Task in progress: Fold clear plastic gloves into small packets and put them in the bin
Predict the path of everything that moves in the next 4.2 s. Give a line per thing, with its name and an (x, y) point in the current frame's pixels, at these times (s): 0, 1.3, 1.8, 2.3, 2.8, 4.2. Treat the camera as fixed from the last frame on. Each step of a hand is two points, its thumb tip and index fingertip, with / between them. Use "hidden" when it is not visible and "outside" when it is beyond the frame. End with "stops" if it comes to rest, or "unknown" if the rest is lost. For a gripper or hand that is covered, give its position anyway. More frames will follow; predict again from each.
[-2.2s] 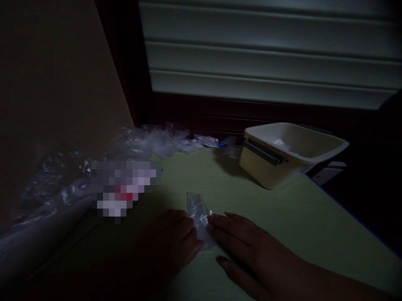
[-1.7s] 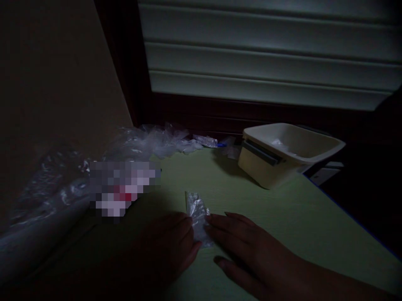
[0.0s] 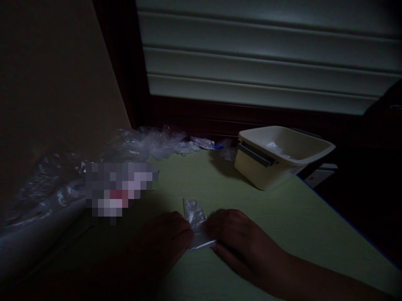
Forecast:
clear plastic glove: (197, 225) (201, 228) (204, 232) (200, 233) (196, 235) (205, 241)
left hand: (182, 231)/(190, 245) (195, 238)/(191, 246) (192, 236)/(189, 252) (186, 231)/(185, 246) (187, 226)/(184, 245) (189, 245)/(195, 254)
right hand: (213, 246)/(198, 238) (218, 239)/(211, 247) (217, 237)/(211, 241) (218, 246)/(203, 229) (209, 273)/(193, 234) (216, 253)/(195, 231)

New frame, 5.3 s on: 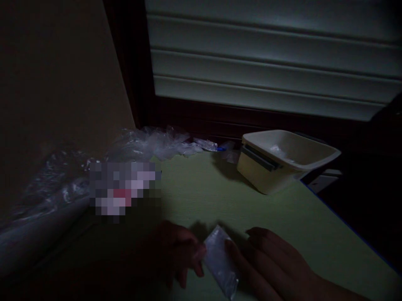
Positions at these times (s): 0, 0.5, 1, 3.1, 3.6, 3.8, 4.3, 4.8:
clear plastic glove: (220, 261) (215, 257) (210, 253) (261, 146) (258, 153) (259, 155) hidden hidden
right hand: (251, 264)/(225, 249) (233, 244)/(218, 230) (217, 251)/(218, 256) (263, 137)/(258, 139) (252, 150)/(250, 151) (255, 151)/(253, 151) (264, 120)/(258, 123) (204, 182)/(204, 180)

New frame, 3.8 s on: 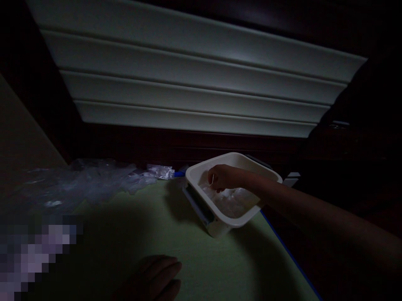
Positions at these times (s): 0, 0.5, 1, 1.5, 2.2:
clear plastic glove: hidden hidden hidden (80, 195) (77, 214)
right hand: (204, 188)/(204, 185) (194, 167)/(190, 169) (127, 256)/(130, 249) (96, 198)/(100, 183) (94, 192)/(107, 191)

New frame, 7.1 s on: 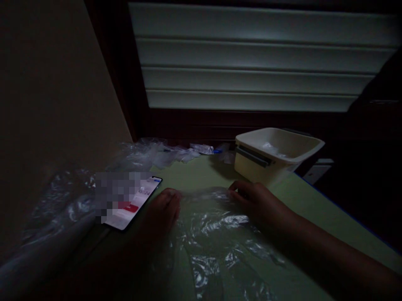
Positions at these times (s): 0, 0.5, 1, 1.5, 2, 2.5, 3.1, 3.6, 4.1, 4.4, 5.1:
clear plastic glove: (214, 238) (212, 237) (211, 236) (211, 235) (213, 237) (214, 239) (215, 234) (216, 232) (212, 229) (213, 226) (217, 223)
right hand: (227, 192)/(228, 201) (244, 185)/(243, 186) (209, 241)/(201, 215) (210, 233)/(207, 202) (206, 244)/(199, 208) (204, 220)/(192, 203) (204, 208)/(203, 186) (220, 194)/(224, 179) (206, 219)/(201, 198) (209, 215)/(202, 195) (233, 207)/(232, 186)

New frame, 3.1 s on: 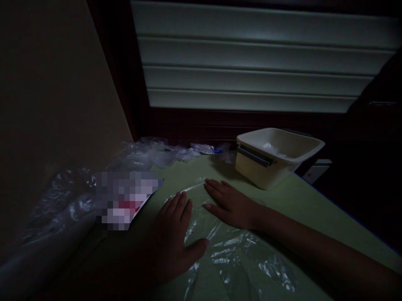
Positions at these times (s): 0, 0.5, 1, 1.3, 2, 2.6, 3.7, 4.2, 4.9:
clear plastic glove: (217, 233) (218, 231) (214, 228) (215, 226) (219, 222) (220, 220) (222, 211) (224, 214) (228, 216)
left hand: (200, 240)/(193, 205) (202, 239)/(194, 204) (200, 231)/(189, 202) (199, 233)/(198, 207) (200, 235)/(199, 206) (199, 228)/(206, 209) (185, 224)/(202, 225) (196, 220)/(202, 224) (198, 218)/(198, 226)
right hand: (206, 208)/(205, 186) (222, 193)/(225, 179) (208, 219)/(202, 198) (212, 215)/(204, 194) (235, 207)/(233, 186) (225, 232)/(216, 209) (213, 261)/(216, 270) (222, 219)/(218, 225) (215, 229)/(219, 240)

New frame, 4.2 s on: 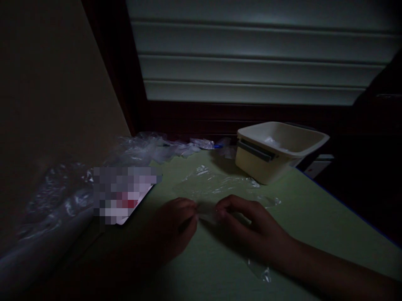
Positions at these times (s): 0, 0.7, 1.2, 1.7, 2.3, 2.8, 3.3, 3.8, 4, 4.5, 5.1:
clear plastic glove: (223, 209) (227, 212) (226, 212) (227, 214) (228, 217) (229, 221) (230, 225) (231, 227) (232, 228) (232, 226) (231, 215)
left hand: (194, 215)/(200, 219) (196, 213)/(196, 222) (191, 212)/(191, 216) (186, 208)/(192, 210) (196, 225)/(195, 236) (197, 227)/(198, 233) (193, 224)/(197, 229) (196, 220)/(203, 222) (203, 225)/(209, 225) (200, 225)/(205, 236) (202, 226)/(205, 234)
right hand: (220, 215)/(216, 220) (213, 225)/(217, 235) (224, 216)/(211, 207) (215, 237)/(201, 234) (219, 235)/(205, 231) (212, 262)/(200, 217) (221, 256)/(214, 208) (229, 240)/(216, 231) (243, 269)/(225, 267) (249, 282)/(220, 268) (228, 233)/(229, 245)

